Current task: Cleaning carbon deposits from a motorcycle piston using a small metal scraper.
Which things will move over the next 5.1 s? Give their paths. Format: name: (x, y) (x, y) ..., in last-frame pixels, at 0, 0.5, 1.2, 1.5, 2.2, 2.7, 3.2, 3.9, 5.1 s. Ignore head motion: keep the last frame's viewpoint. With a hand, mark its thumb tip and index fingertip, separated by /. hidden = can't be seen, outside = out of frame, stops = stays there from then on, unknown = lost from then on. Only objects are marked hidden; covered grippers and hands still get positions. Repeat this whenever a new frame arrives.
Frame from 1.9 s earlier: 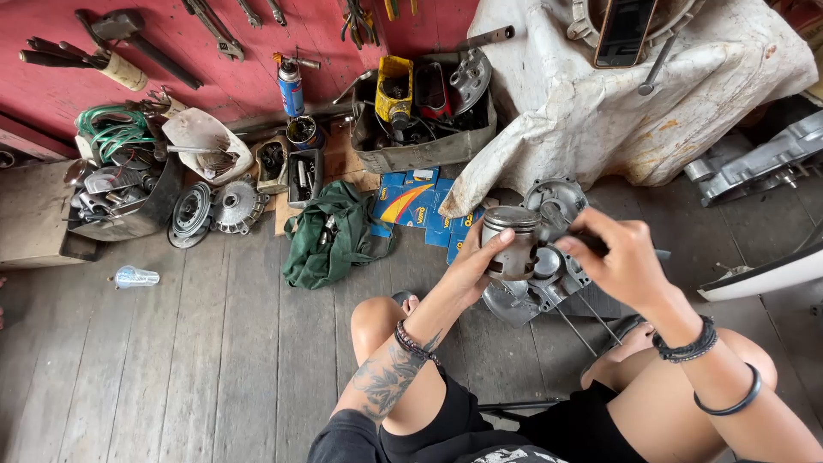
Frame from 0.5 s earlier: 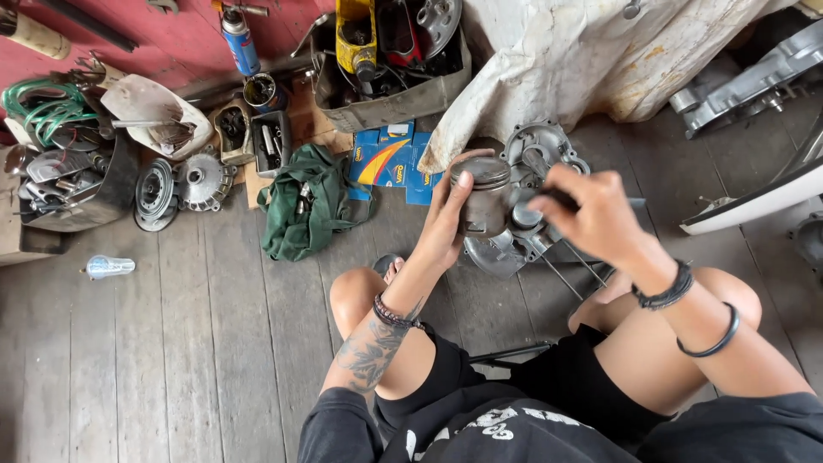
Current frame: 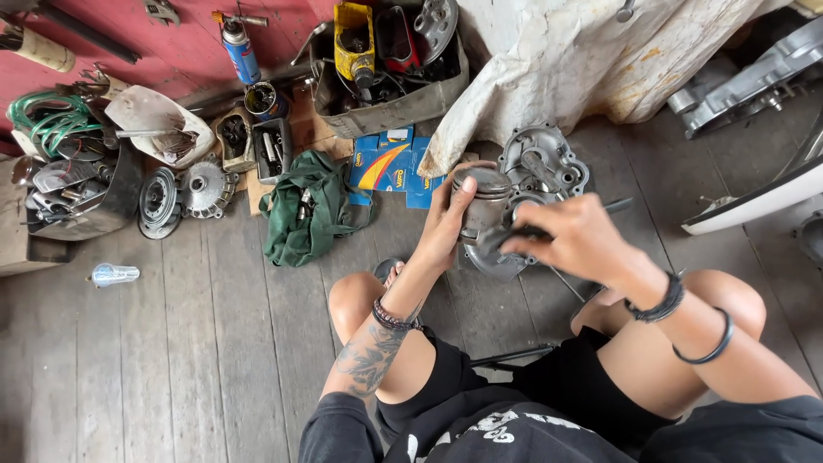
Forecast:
black-handled wire brush: (538, 230) (542, 230) (529, 238) (529, 236) (561, 198) (548, 206) (541, 209) (560, 181) (568, 185)
left hand: (474, 176)/(493, 161) (479, 176)/(497, 163) (483, 183)/(480, 154) (486, 185)/(479, 153) (479, 192)/(486, 163) (486, 191)/(488, 162) (483, 195)/(482, 168) (472, 184)/(471, 157) (486, 210)/(505, 183)
right hand: (501, 247)/(521, 232) (506, 246)/(525, 228) (498, 252)/(516, 235) (495, 252)/(514, 239) (529, 207)/(544, 201) (511, 226)/(524, 206) (506, 242)/(516, 213) (525, 205)/(534, 182) (531, 218)/(540, 193)

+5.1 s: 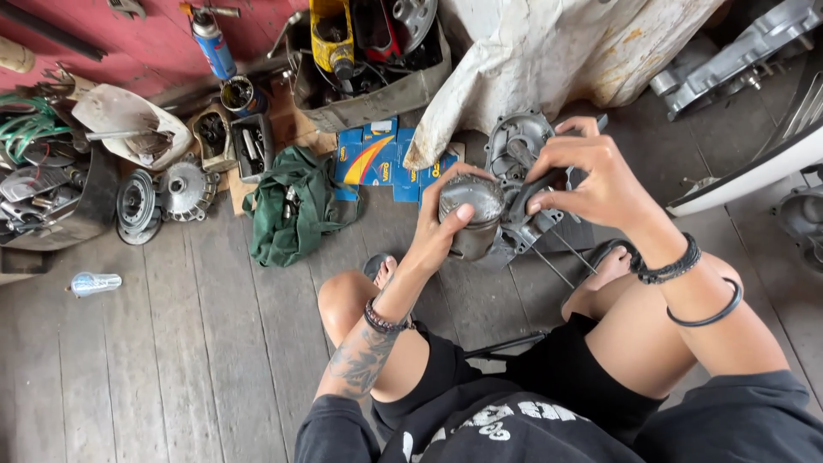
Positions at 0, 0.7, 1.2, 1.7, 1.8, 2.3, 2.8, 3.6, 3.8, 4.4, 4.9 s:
black-handled wire brush: (556, 176) (557, 174) (563, 168) (546, 196) (559, 173) (557, 190) (560, 178) (551, 201) (554, 189) (558, 178) (551, 195)
right hand: (520, 212)/(528, 186) (522, 209)/(533, 182) (526, 202)/(538, 177) (516, 238)/(521, 209) (524, 208)/(535, 182) (523, 230)/(534, 201) (526, 216)/(541, 186) (519, 246)/(527, 215) (522, 228)/(533, 197) (523, 221)/(536, 188) (515, 240)/(532, 204)

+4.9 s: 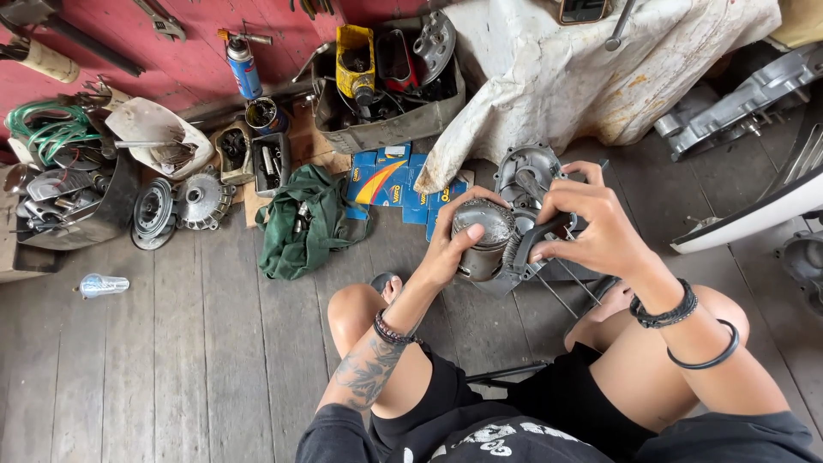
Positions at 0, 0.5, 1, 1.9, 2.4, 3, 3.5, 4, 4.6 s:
metal piston: (482, 237) (483, 235) (481, 231) (489, 214) (491, 211) (494, 211) (494, 216) (487, 222) (490, 225)
black-handled wire brush: (559, 220) (563, 203) (564, 204) (580, 191) (577, 197) (585, 192) (579, 195) (566, 203) (573, 201)
left hand: (481, 228)/(507, 203) (485, 225)/(503, 200) (486, 221)/(500, 192) (491, 221)/(482, 179) (483, 221)/(479, 176) (484, 218)/(478, 180) (478, 211)/(485, 181) (469, 212)/(490, 185) (469, 212)/(490, 187)
right hand: (524, 261)/(541, 228) (531, 236)/(551, 211) (529, 236)/(550, 208) (537, 218)/(563, 194) (533, 228)/(560, 201) (540, 221)/(570, 196) (535, 224)/(561, 197) (529, 240)/(551, 208) (536, 228)/(557, 203)

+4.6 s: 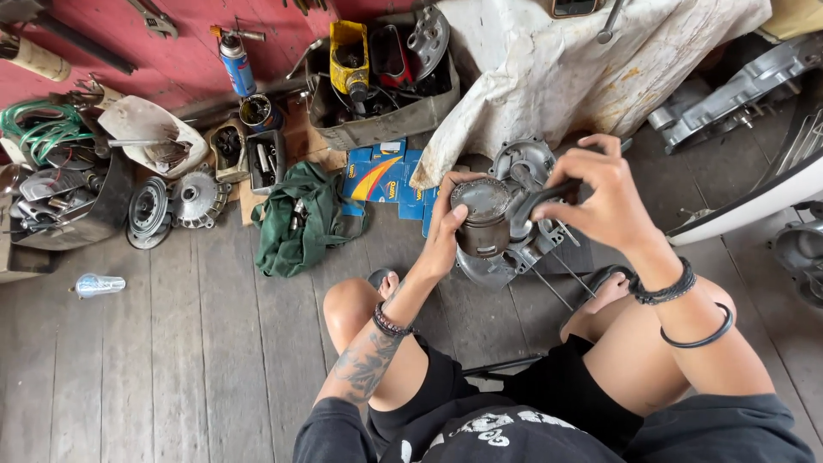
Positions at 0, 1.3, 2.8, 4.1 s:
black-handled wire brush: (563, 190) (555, 192) (547, 200) (538, 225)
left hand: (461, 204)/(481, 179) (474, 235)/(482, 179) (466, 210)/(474, 178) (458, 198)/(471, 182)
right hand: (527, 218)/(548, 193) (517, 226)/(539, 197) (509, 234)/(531, 209) (511, 222)/(521, 223)

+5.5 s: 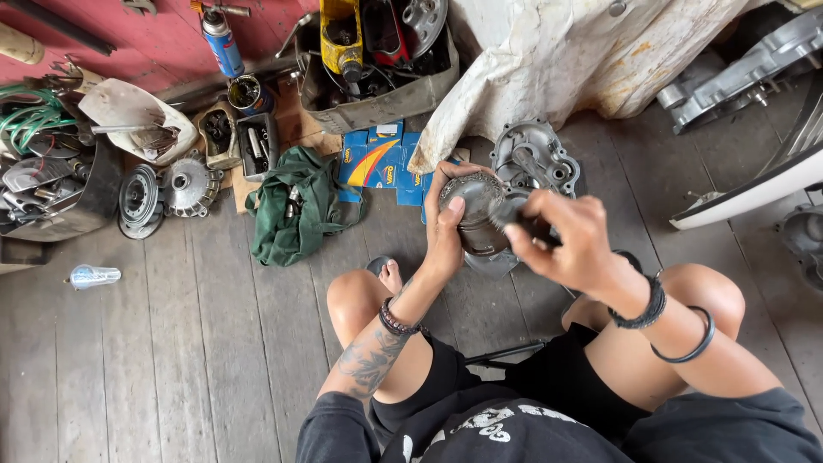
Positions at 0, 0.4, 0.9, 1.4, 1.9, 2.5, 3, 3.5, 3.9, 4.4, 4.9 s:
metal piston: (476, 213) (477, 215) (474, 216) (475, 219) (480, 224) (474, 220) (472, 223) (467, 218) (466, 214) (464, 215) (454, 188)
black-handled wire brush: (540, 229) (551, 204) (541, 222) (565, 195) (554, 194) (561, 188) (556, 189) (547, 206) (542, 199) (553, 194) (537, 193)
left hand: (456, 195)/(475, 177) (455, 197)/(476, 178) (448, 197)/(476, 177) (448, 187)/(487, 180) (450, 178)/(499, 178) (451, 187)/(484, 177) (440, 188)/(482, 180) (438, 187)/(474, 175) (439, 182)/(471, 171) (450, 186)/(476, 168) (420, 152)/(463, 154)
right hand: (514, 228)/(524, 228) (523, 200)/(535, 204) (513, 221)/(522, 224) (532, 193)/(540, 190) (516, 231)/(523, 191) (523, 226)/(538, 189) (519, 226)/(537, 193) (505, 245)/(527, 214) (501, 242)/(523, 208) (504, 231)/(531, 200) (501, 211)/(514, 188)

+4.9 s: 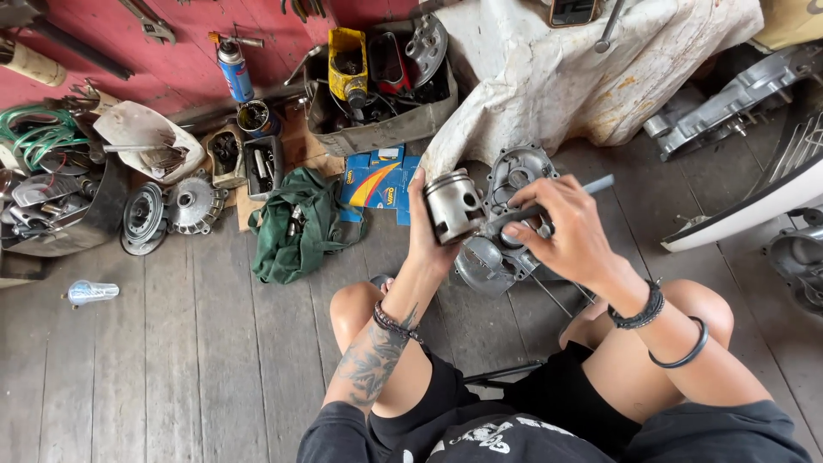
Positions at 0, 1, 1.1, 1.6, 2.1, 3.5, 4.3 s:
metal piston: (454, 206) (529, 204) (534, 209) (532, 211) (532, 226) (481, 222) (505, 207)
black-handled wire brush: (532, 210) (602, 223) (612, 225) (609, 218) (601, 224) (511, 239) (548, 222)
left hand: (423, 171)/(463, 175) (491, 215)/(507, 201) (497, 222)/(515, 205) (509, 231)/(516, 203) (522, 250)/(529, 222) (444, 184)/(485, 179) (374, 183)/(462, 133)
right hand: (499, 226)/(511, 205) (544, 234)/(559, 163) (551, 232)/(560, 171) (551, 225)/(556, 170) (549, 237)/(545, 189) (468, 255)/(484, 218) (504, 234)/(512, 202)

